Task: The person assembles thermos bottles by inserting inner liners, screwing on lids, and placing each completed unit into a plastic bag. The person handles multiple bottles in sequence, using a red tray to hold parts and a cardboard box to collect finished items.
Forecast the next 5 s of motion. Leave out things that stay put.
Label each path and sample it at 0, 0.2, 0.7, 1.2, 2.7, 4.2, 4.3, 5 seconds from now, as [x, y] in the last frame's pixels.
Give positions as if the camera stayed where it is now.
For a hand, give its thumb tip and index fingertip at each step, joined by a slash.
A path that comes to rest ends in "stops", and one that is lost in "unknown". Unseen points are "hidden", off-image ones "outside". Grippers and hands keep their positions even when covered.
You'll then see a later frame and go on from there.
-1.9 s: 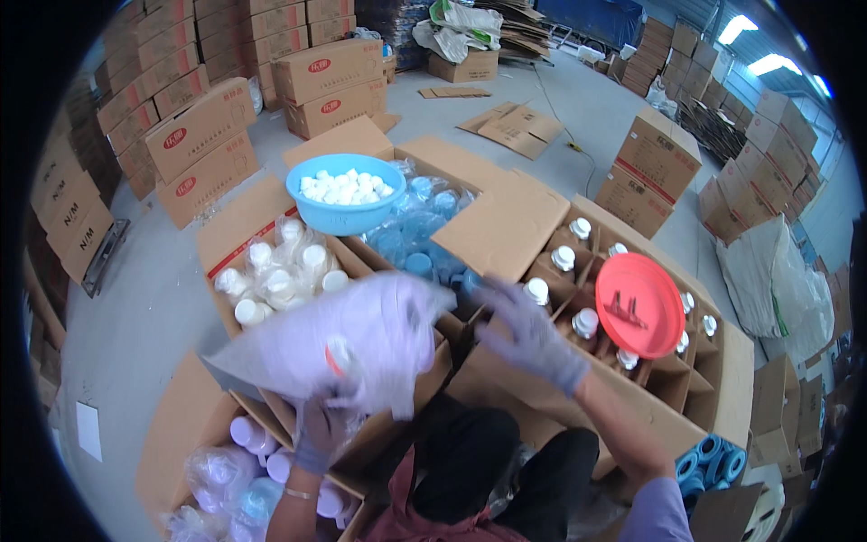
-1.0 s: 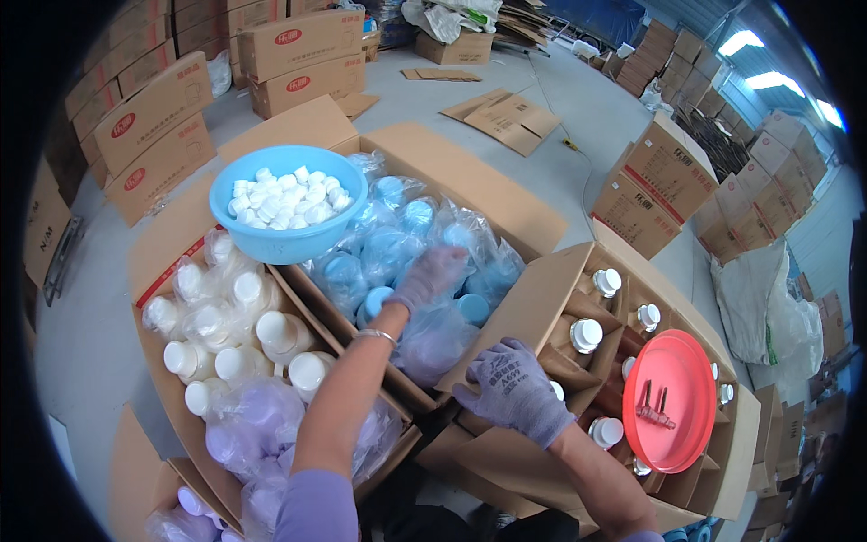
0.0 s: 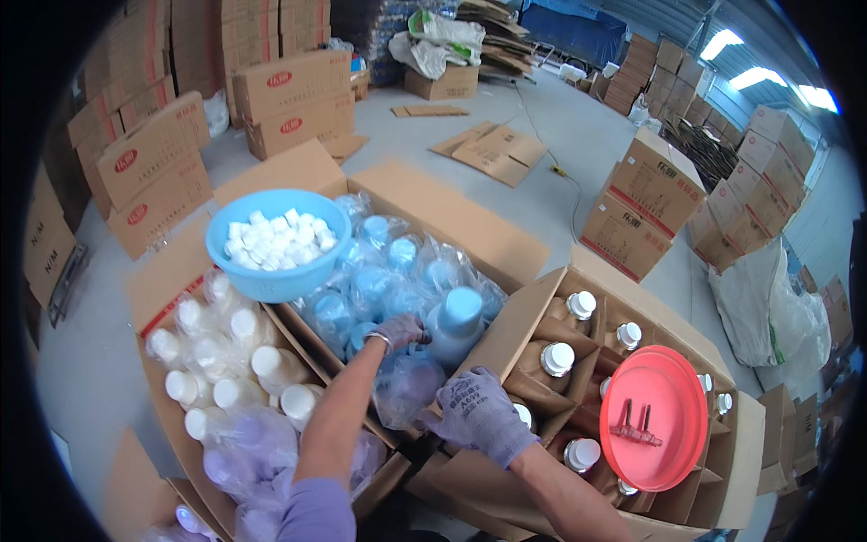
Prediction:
light blue thermos shell: [451, 336] [437, 267] outside outside outside outside outside outside
light blue cup cap: [462, 308] [456, 240] outside [651, 452] stops
silver glass liner with white stopper: [694, 444] [694, 444] [694, 444] [687, 436] outside outside outside outside
blue screw-on thermos base: hidden hidden hidden hidden hidden [667, 540] [667, 540] outside
flap of the divided cardboard box: [512, 332] [491, 310] [476, 315] stops
left hand: [427, 340]/[420, 338] [412, 305]/[408, 297] outside outside outside outside outside outside
right hand: [425, 416]/[453, 409] [426, 395]/[443, 371] outside [682, 412]/[694, 393] outside outside outside outside

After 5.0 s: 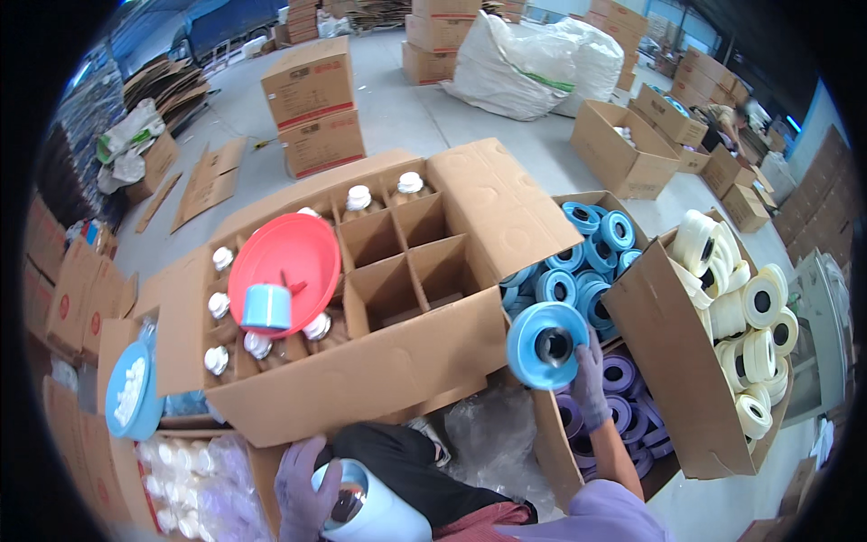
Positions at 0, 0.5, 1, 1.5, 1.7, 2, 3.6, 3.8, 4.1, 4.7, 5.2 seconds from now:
light blue thermos shell: [377, 511] [373, 522] [373, 522] [368, 524] [375, 530] [382, 530] [394, 505] [383, 491] [372, 478] [389, 511] [373, 536]
blue screw-on thermos base: [547, 346] [289, 431] [256, 446] [326, 489] [328, 499] [346, 498] [448, 473] [441, 449] [445, 443] [388, 482] [333, 501]
left hand: [335, 465]/[320, 443] [328, 472]/[296, 421] [271, 473]/[266, 441] [333, 527]/[324, 481] [350, 536]/[328, 492] [349, 515]/[338, 492] [341, 506]/[343, 490] [331, 502]/[335, 485] [338, 505]/[337, 485] [332, 505]/[345, 495] [314, 487]/[316, 468]
right hand: [577, 344]/[574, 316] [317, 451]/[287, 415] [284, 470]/[260, 416] [342, 442]/[333, 441] [337, 465]/[325, 462] [352, 468]/[335, 467] [438, 442]/[412, 419] [427, 412]/[408, 410] [419, 398]/[397, 396] [399, 475]/[356, 429] [348, 503]/[330, 473]

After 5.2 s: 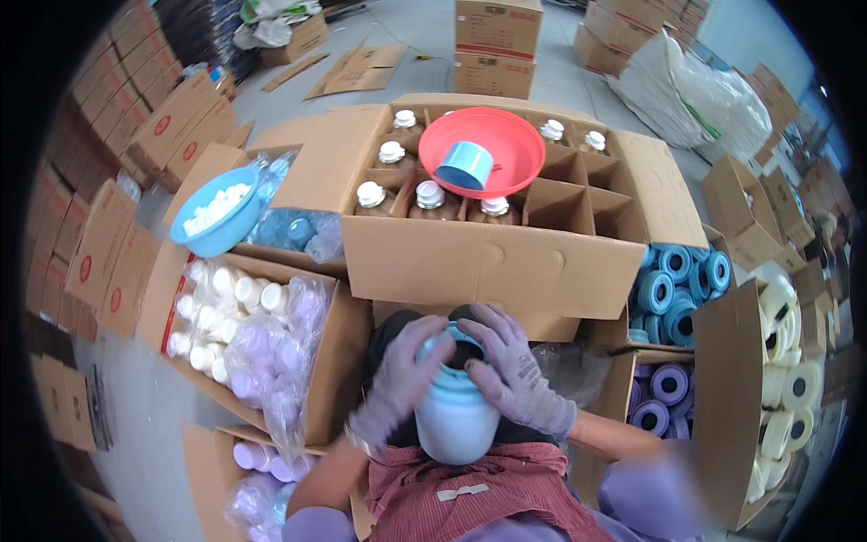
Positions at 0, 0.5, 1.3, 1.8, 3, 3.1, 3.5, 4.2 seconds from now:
light blue thermos shell: [457, 417] [442, 413] [455, 402] [473, 420] [440, 411] [442, 414] [463, 435] [452, 381]
light blue cup cap: [465, 165] [465, 165] [465, 165] [405, 216] hidden hidden hidden hidden
blue screw-on thermos base: [458, 359] [439, 359] [460, 353] [505, 383] [461, 365] [472, 363] [492, 407] [483, 332]
red two-pronged wrench: hidden hidden hidden [527, 333] [494, 163] stops
left hand: [432, 343]/[437, 328] [434, 341]/[451, 334] [432, 325]/[448, 315] [469, 346]/[489, 344] [453, 346]/[471, 316] [469, 333]/[492, 316] [473, 384]/[477, 378] [394, 349]/[389, 348]
right hand: [472, 366]/[466, 331] [463, 349]/[456, 318] [492, 172]/[486, 152] [512, 331]/[521, 357] [482, 388]/[429, 323] [483, 438]/[427, 373] [506, 472]/[469, 435] [507, 294]/[494, 328]

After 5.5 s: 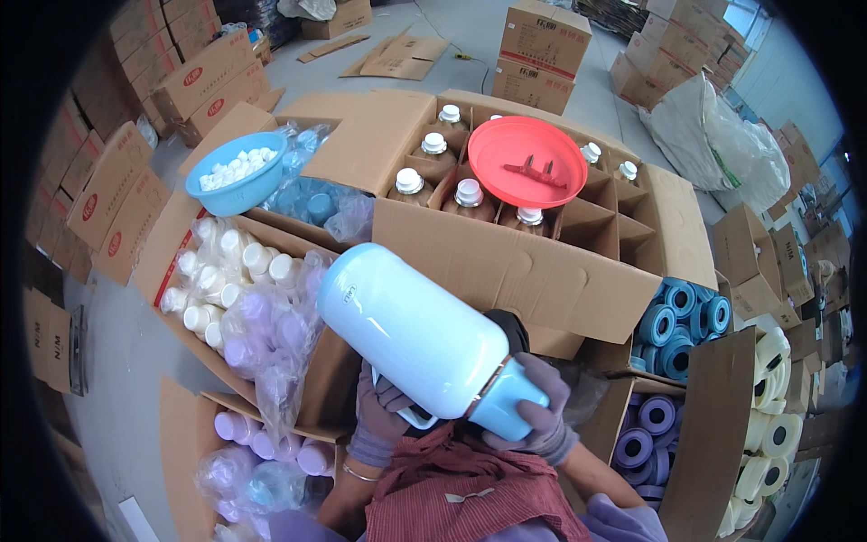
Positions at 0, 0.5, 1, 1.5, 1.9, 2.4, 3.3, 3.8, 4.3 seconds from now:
light blue thermos shell: [410, 332] [466, 393] [454, 373] [449, 375] [446, 377] [448, 394] [452, 424] stops
light blue cup cap: [509, 401] [470, 309] [480, 312] [478, 324] [476, 333] [477, 300] [448, 346] stops
clear plastic bag: hidden hidden hidden hidden hidden [309, 171] [357, 189] [402, 297] [424, 288]
left hand: [359, 356]/[363, 375] [429, 387]/[425, 340] [342, 202]/[339, 199] [298, 174]/[300, 172] [329, 203]/[331, 200] [303, 186]/[303, 178] [392, 224]/[380, 178] [374, 347]/[376, 332] [383, 343]/[385, 326]
right hand: [489, 434]/[527, 397] [469, 304]/[461, 286] [494, 331]/[480, 291] [496, 277]/[484, 283] [470, 309]/[463, 320] [481, 272]/[461, 291] [428, 208]/[414, 212] [502, 294]/[495, 290] [519, 349]/[509, 343]

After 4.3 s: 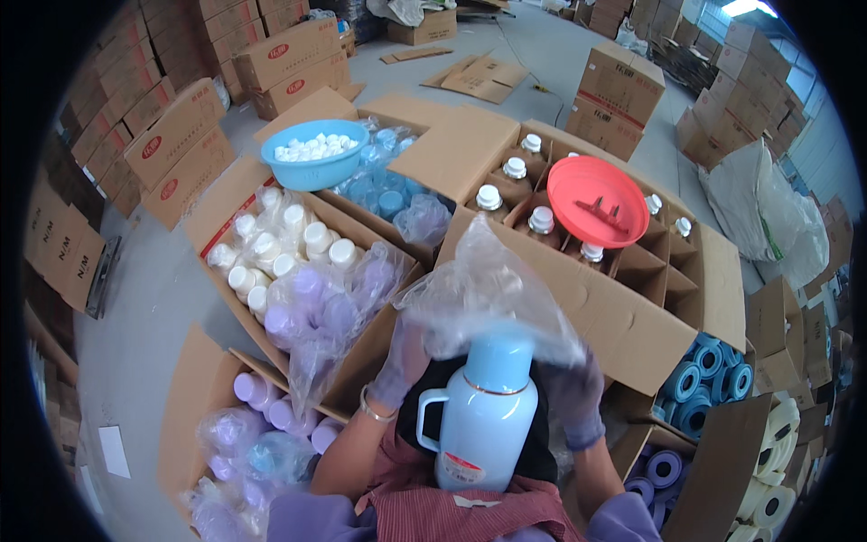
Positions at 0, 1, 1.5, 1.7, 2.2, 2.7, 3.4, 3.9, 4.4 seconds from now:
light blue thermos shell: [485, 434] [255, 484] [317, 476] [315, 472] hidden hidden hidden hidden hidden
light blue cup cap: [500, 358] [316, 465] hidden hidden hidden hidden hidden hidden hidden
clear plastic bag: [488, 298] [255, 484] [314, 475] [315, 472] hidden hidden hidden hidden hidden
purple thermos shell: [331, 441] [331, 441] [331, 441] [331, 441] [304, 441] [537, 356] [511, 364] [494, 369] [494, 369]
purple cup cap: [327, 436] [327, 436] [327, 436] [327, 436] [277, 446] [407, 302] [595, 211] stops
silver glass liner with white stopper: [681, 230] [681, 230] [681, 230] [681, 230] [681, 230] [681, 230] [674, 241] [712, 198] [509, 244]
left hand: [438, 340]/[443, 326] [279, 514]/[280, 503] [332, 510]/[330, 505] [295, 460]/[291, 469] [293, 468]/[264, 421] [398, 295]/[410, 277] [549, 342]/[566, 329] [568, 246]/[574, 229] [436, 199]/[445, 168]
right hand: [562, 372]/[555, 364] [353, 472]/[342, 461] [375, 467]/[366, 454] [379, 459]/[370, 447] [379, 414]/[371, 404] [594, 342]/[587, 332] [668, 239]/[685, 230] [729, 230]/[751, 221] [569, 308]/[581, 282]

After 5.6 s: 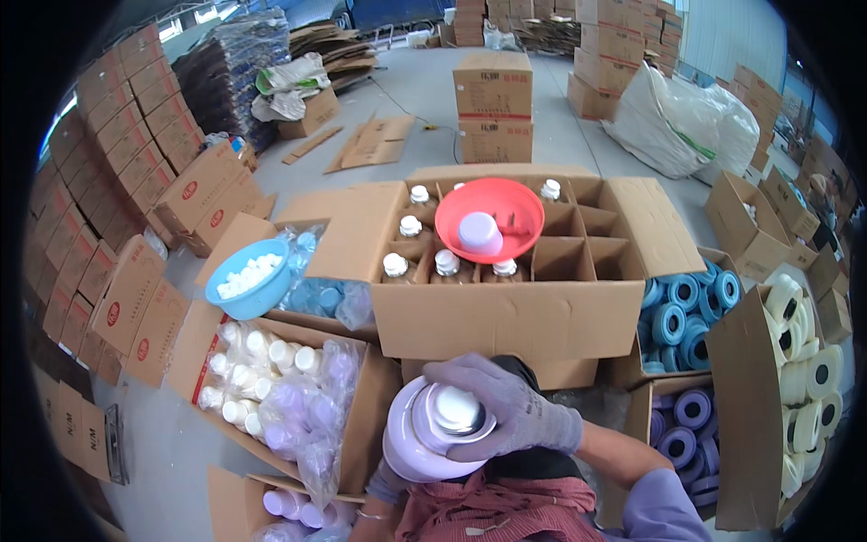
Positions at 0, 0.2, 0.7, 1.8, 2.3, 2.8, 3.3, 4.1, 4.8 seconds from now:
purple thermos shell: [431, 434] [419, 414] [443, 413] [466, 404] [486, 430] [486, 430] [486, 430] [468, 453] [525, 466]
silver glass liner with white stopper: [455, 411] [467, 382] [505, 396] hidden hidden [468, 414] [468, 414] hidden hidden
purple screw-on thermos base: hidden hidden hidden [672, 431] [520, 328] [438, 318] [454, 349] [463, 413] [582, 436]
left hand: [441, 435]/[437, 410] [440, 430]/[436, 413] [421, 403]/[424, 401] [463, 402]/[470, 390] [506, 362]/[507, 319] [419, 336]/[416, 317] [436, 377]/[437, 342] [444, 411]/[443, 390] [488, 468]/[493, 455]
right hand: [452, 452]/[431, 370] [443, 411]/[451, 336] [489, 424]/[492, 361] [664, 441]/[669, 438] [555, 335]/[535, 358] [453, 326]/[458, 295] [484, 331]/[474, 375] [479, 419]/[462, 401] [587, 429]/[573, 403]

